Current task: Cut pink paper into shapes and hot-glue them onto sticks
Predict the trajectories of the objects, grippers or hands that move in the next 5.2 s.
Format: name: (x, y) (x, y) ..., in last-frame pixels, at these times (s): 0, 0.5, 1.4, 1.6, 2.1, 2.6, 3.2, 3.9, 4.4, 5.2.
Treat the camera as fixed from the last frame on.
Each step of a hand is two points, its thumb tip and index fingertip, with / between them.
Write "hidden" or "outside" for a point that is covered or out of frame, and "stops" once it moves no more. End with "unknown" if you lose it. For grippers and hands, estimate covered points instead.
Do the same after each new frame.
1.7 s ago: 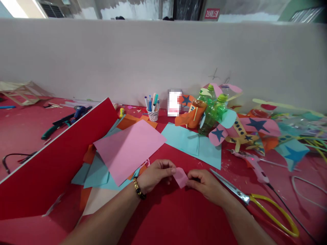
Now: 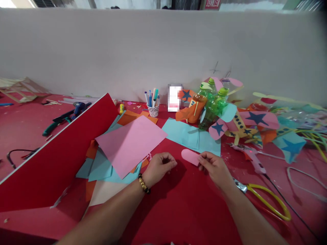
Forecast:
small rounded pink paper cutout: (191, 157) (199, 145) stops
large pink paper sheet: (131, 144) (131, 144) (139, 141) (139, 140) (139, 139) (137, 139) (128, 138) (170, 197) (172, 188) (174, 187)
small rectangular pink paper scrap: hidden hidden hidden hidden hidden hidden hidden (131, 145) (131, 145) (114, 128)
left hand: (177, 163)/(174, 166) (177, 167)/(177, 169) (117, 146)/(114, 135) (117, 146)/(115, 135) (116, 146)/(114, 137) (117, 147)/(113, 139) (103, 143)/(98, 143) (135, 224)/(133, 205) (143, 194)/(148, 183) (101, 131)/(109, 129)
right hand: (198, 157)/(199, 163) (205, 144)/(206, 148) (215, 216)/(213, 211) (215, 215)/(213, 210) (215, 215)/(213, 212) (216, 215)/(214, 214) (216, 219)/(215, 213) (210, 241)/(201, 234) (210, 237)/(205, 228) (208, 236)/(205, 227)

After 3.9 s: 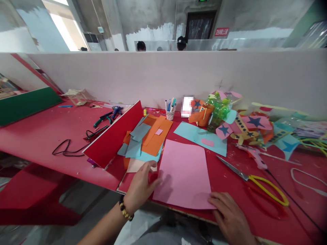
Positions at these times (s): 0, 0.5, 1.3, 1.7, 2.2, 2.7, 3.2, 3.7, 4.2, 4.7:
large pink paper sheet: (184, 174) (185, 170) (186, 169) (186, 169) (188, 171) (187, 168) stops
small rectangular pink paper scrap: (159, 132) (159, 132) (147, 121) (149, 133) stops
left hand: (161, 181)/(160, 169) (166, 164)/(169, 160) (141, 122)/(143, 122) (150, 145)/(153, 143) (172, 200)/(173, 192) (171, 189)/(174, 188) (171, 180)/(170, 181) (173, 180)/(169, 180) stops
right hand: (215, 208)/(208, 202) (214, 204)/(211, 199) (213, 204)/(211, 197) (214, 204)/(211, 198) (212, 208)/(210, 196) (212, 203)/(210, 200) (209, 189)/(212, 194) (208, 189)/(214, 198) stops

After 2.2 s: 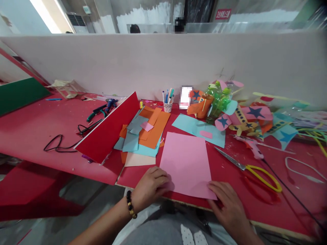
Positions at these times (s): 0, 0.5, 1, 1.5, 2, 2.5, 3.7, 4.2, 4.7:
left hand: (171, 192)/(172, 184) (170, 181)/(173, 181) (170, 173)/(169, 173) (171, 173)/(167, 173) (171, 173)/(166, 174) (170, 172)/(165, 173) (169, 172)/(166, 173) (168, 172)/(166, 172) (180, 183)/(188, 176)
right hand: (210, 197)/(208, 187) (209, 193)/(208, 190) (207, 180)/(210, 184) stops

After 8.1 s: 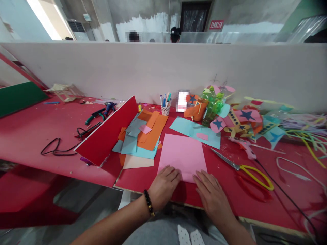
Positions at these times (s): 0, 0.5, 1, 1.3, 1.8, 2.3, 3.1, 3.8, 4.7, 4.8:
left hand: (178, 184)/(183, 176) (175, 185)/(181, 177) (174, 185)/(179, 179) (170, 189)/(178, 180) (170, 199)/(174, 181) (165, 200)/(169, 182) (164, 185)/(165, 186) (163, 180)/(164, 180) (163, 178)/(161, 182) (163, 180)/(158, 182)
right hand: (200, 189)/(193, 177) (203, 190)/(194, 181) (203, 192)/(194, 182) (202, 194)/(194, 183) (198, 200)/(195, 183) (198, 201)/(195, 183) (206, 194)/(203, 189) (207, 188)/(210, 194) (204, 184)/(210, 190) (204, 184)/(211, 191)

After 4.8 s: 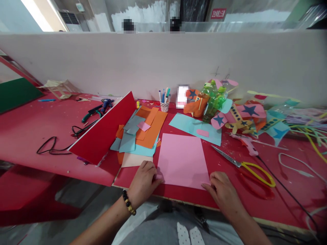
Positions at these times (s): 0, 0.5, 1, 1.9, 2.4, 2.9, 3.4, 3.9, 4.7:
large pink paper sheet: (182, 160) (184, 160) (182, 160) (183, 160) (183, 160) (189, 159) (189, 159) (189, 159) (189, 162)
left hand: (162, 178)/(157, 180) (166, 187)/(172, 183) (167, 199)/(177, 184) (174, 202)/(177, 190) (167, 197)/(174, 185) (154, 192)/(160, 182) (169, 198)/(180, 186) (173, 200)/(179, 185) (164, 198)/(173, 191)
right hand: (204, 182)/(211, 189) (205, 183)/(210, 185) (205, 183)/(211, 184) (183, 209)/(178, 188) (196, 210)/(193, 188) (209, 210)/(209, 186) (215, 208)/(212, 183) (188, 208)/(186, 182) (212, 197)/(217, 177)

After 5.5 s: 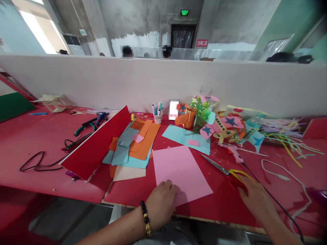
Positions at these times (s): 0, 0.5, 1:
large pink paper sheet: (180, 174) (184, 165) (178, 120)
yellow-handled scissors: (228, 172) (219, 170) (206, 166)
left hand: (173, 207)/(178, 196) (177, 188)/(175, 186) (165, 134)/(162, 138)

